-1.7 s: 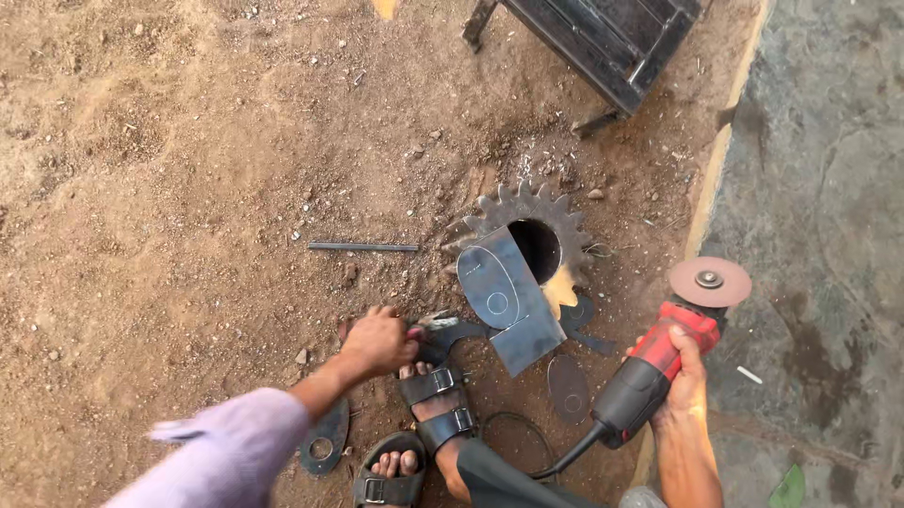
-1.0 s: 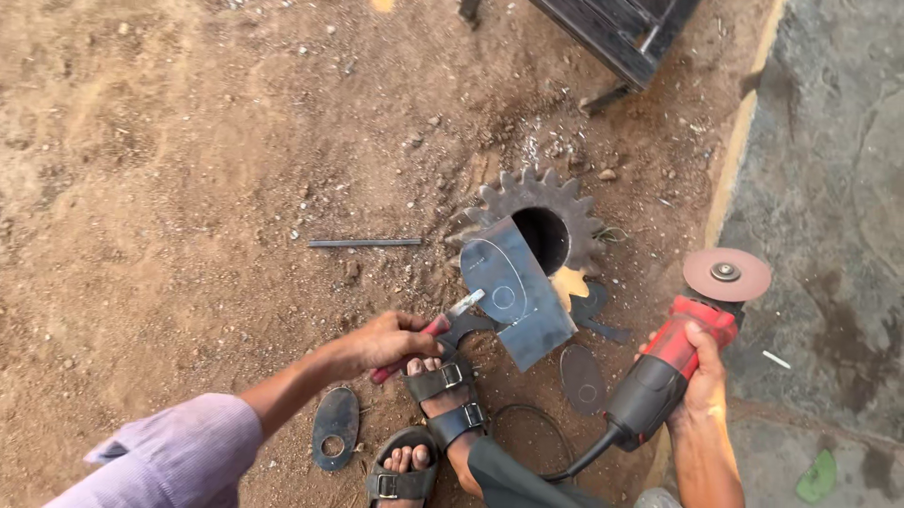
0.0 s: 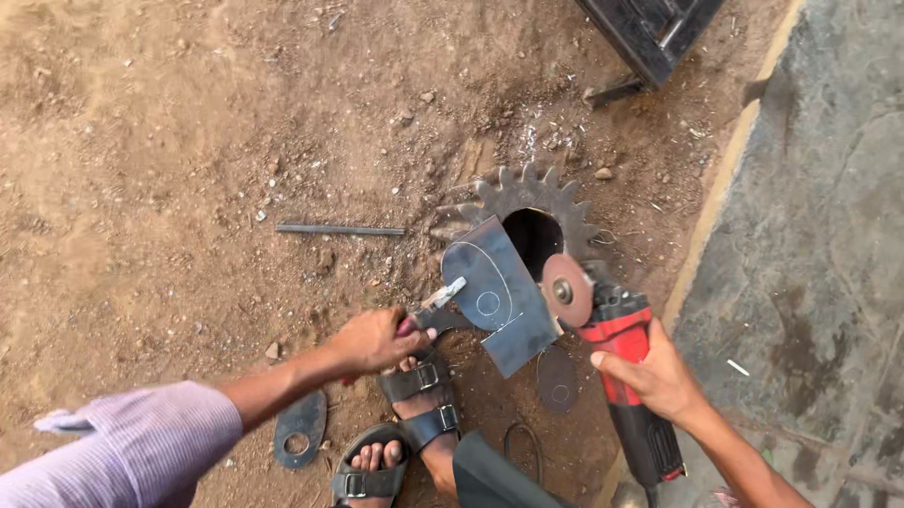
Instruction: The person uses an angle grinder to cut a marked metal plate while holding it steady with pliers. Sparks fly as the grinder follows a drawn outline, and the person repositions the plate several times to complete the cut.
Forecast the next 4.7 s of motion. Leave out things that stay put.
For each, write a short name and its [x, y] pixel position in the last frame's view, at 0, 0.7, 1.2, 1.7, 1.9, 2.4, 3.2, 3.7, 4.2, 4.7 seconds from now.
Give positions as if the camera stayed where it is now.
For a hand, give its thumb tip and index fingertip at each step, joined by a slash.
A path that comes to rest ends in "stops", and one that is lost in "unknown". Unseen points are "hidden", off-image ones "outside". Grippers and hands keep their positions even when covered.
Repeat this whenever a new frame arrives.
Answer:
red and black angle grinder: [621, 346] [617, 366] [598, 359] [589, 345] [588, 344] [587, 341] [584, 330] [586, 325] [587, 320] [584, 313]
left hand: [421, 336]/[395, 337] [419, 345]/[397, 336] [406, 342]/[391, 360] [405, 337]/[389, 365] [403, 339]/[390, 364] [407, 338]/[388, 361] [403, 341]/[387, 352] stops
right hand: [599, 357]/[615, 320] [591, 376]/[620, 339] [572, 369]/[596, 329] [561, 354]/[587, 315] [561, 353]/[588, 314] [560, 350]/[584, 313] [558, 343]/[580, 302] [561, 340]/[586, 301] [561, 334]/[583, 291] [559, 329]/[581, 285]

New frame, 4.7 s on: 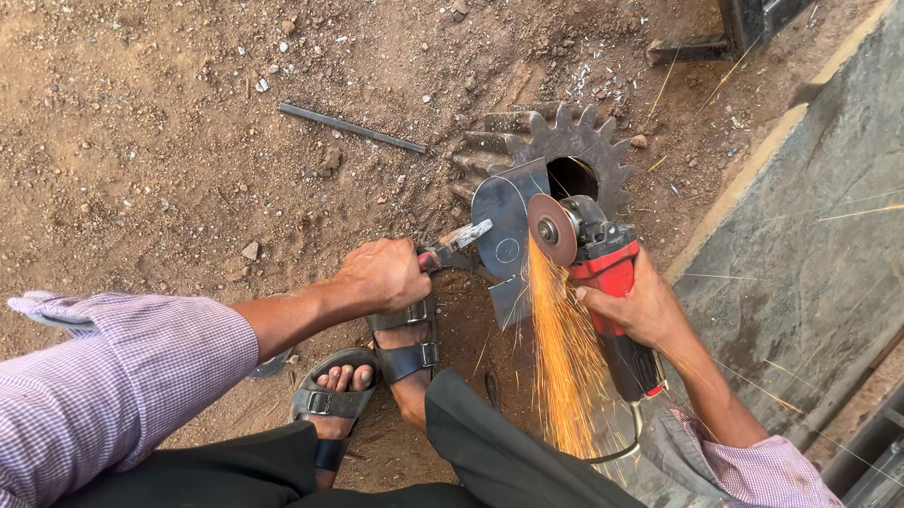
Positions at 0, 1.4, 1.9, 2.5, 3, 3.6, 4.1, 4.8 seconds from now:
red and black angle grinder: [609, 282] [608, 264] [609, 260] [609, 253] [609, 250] [610, 242] [612, 238] [614, 279]
right hand: [581, 293]/[610, 254] [580, 278]/[613, 235] [582, 274]/[616, 234] [580, 268]/[615, 222] [582, 264]/[617, 222] [581, 257]/[615, 216] [583, 253]/[613, 211] [592, 285]/[612, 250]

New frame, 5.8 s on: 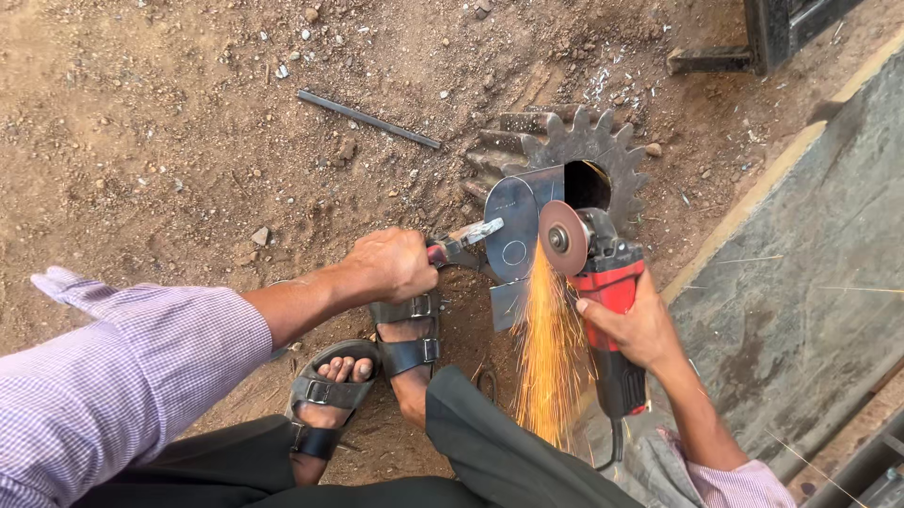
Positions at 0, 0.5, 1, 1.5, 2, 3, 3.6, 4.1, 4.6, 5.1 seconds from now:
red and black angle grinder: [609, 298] [614, 282] [616, 261] [616, 257] [619, 255] [620, 272] [613, 257] [615, 250] stops
red-handled pliers: [438, 251] [439, 255] [439, 243] [438, 238] [439, 235] [436, 237] [434, 230] [433, 225] [434, 221] [434, 217]
metal plate marked with an oval outline: [523, 244] [523, 253] [520, 246] [514, 247] [513, 248] [514, 251] [510, 248] [505, 249] [502, 250] [497, 252]
left hand: [422, 269]/[404, 272] [426, 271]/[408, 271] [425, 259]/[407, 269] [429, 252]/[408, 257] [432, 249]/[409, 252] [424, 249]/[404, 247] [428, 241]/[402, 242] [428, 236]/[399, 239] [423, 229]/[401, 227] [414, 229]/[397, 231]
right hand: [584, 304]/[613, 267] [586, 292]/[621, 251] [590, 274]/[625, 232] [590, 270]/[624, 229] [591, 270]/[626, 225] [594, 281]/[622, 239] [588, 271]/[617, 230] [587, 262]/[623, 221] stops

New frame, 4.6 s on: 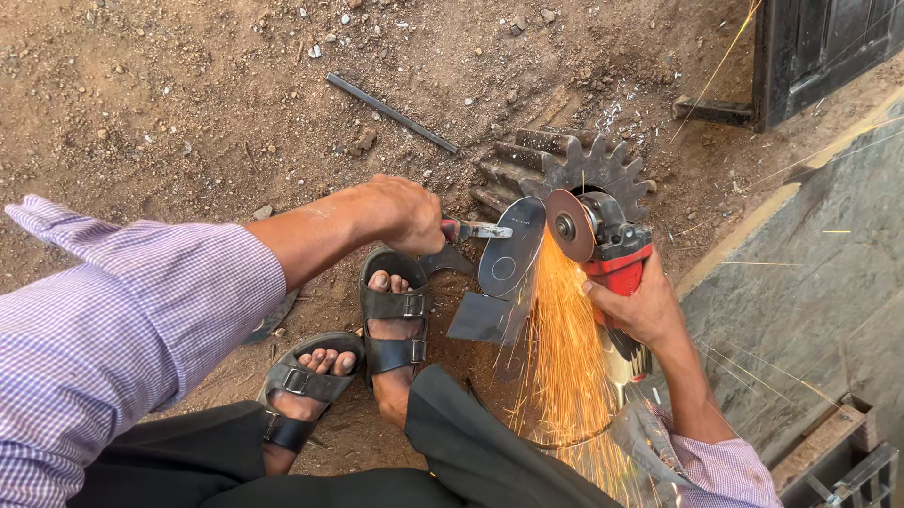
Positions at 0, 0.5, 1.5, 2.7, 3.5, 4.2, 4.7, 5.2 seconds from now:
red and black angle grinder: [617, 278] [617, 277] [615, 270] [617, 264] [615, 254] [617, 319] [617, 320] [621, 313]
red-handled pliers: [452, 229] [453, 225] [453, 213] [454, 208] [455, 203] [451, 267] [454, 275] [460, 276]
metal plate marked with an oval outline: [514, 265] [510, 266] [500, 262] [495, 262] [492, 257] [536, 254] [539, 263] [543, 262]
left hand: [442, 235]/[416, 230] [434, 234]/[413, 233] [438, 220]/[414, 221] [438, 212]/[413, 211] [431, 212]/[414, 209] [445, 278]/[429, 276] [449, 287]/[434, 283] [458, 287]/[440, 284]
right hand: [589, 287]/[626, 251] [589, 286]/[626, 247] [587, 281]/[623, 243] [587, 278]/[628, 236] [586, 269]/[626, 225] [594, 322]/[619, 291] stops

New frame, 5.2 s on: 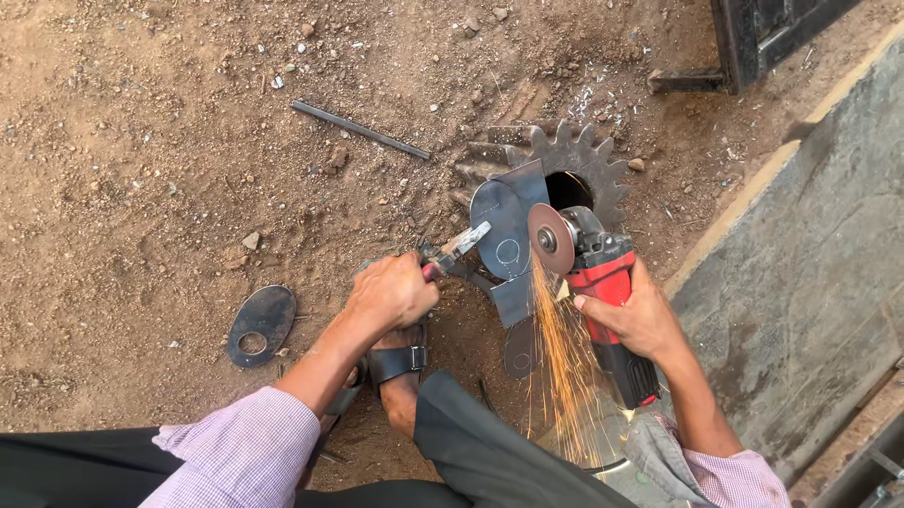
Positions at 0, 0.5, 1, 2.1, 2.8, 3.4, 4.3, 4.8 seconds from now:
red and black angle grinder: [605, 288] [604, 275] [604, 260] [597, 246] [597, 241] [595, 233] [601, 325] [600, 304]
red-handled pliers: [432, 268] [436, 268] [437, 265] [421, 252] [417, 247] [415, 245] [433, 289] [432, 285]
metal plate marked with an oval outline: [514, 244] [516, 242] [516, 240] [497, 242] [492, 250] [484, 252] [513, 257] [510, 254]
left hand: [429, 279]/[415, 279] [427, 284]/[416, 283] [435, 275]/[420, 278] [411, 265]/[395, 270] [402, 263]/[389, 269] [403, 255]/[389, 255] [430, 302]/[416, 293] [428, 293]/[415, 291]
right hand: [580, 301]/[609, 264] [579, 289]/[613, 249] [577, 275]/[611, 236] [568, 264]/[598, 220] [571, 262]/[606, 214] [570, 256]/[606, 204] [576, 331]/[604, 299] [575, 315]/[601, 281]

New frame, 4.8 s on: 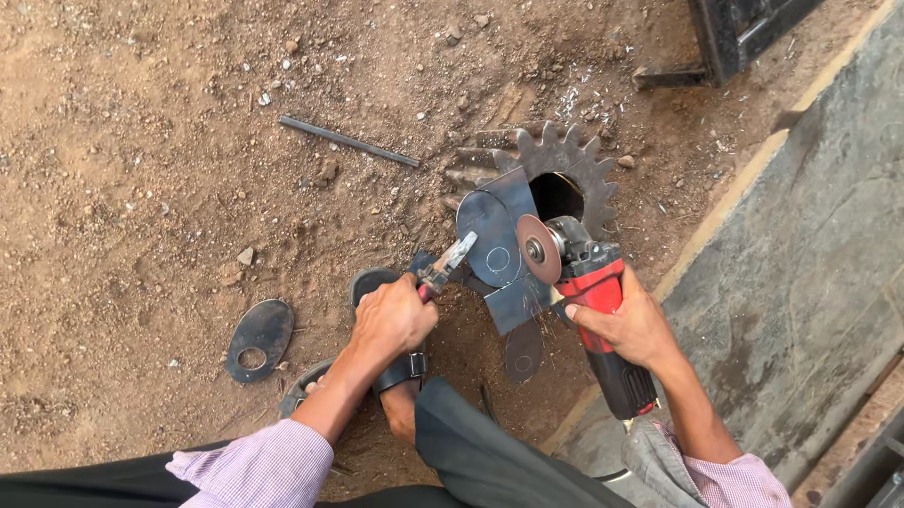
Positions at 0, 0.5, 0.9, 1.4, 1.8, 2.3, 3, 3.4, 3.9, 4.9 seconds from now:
red and black angle grinder: [596, 298] [593, 280] [594, 276] [592, 262] [592, 267] [588, 301] [586, 296] [587, 276] [591, 256] [609, 294]
metal plate marked with an oval outline: [504, 253] [504, 251] [501, 251] [500, 248] [498, 252] [499, 254] [497, 263] [494, 260] [488, 261] [496, 271]
right hand: [571, 310]/[596, 274] [567, 295]/[603, 253] [567, 293]/[598, 255] [564, 280]/[600, 238] [563, 284]/[599, 243] [564, 313]/[591, 274] [557, 310]/[588, 273] [558, 292]/[590, 254] [565, 275]/[597, 230] [584, 310]/[609, 265]

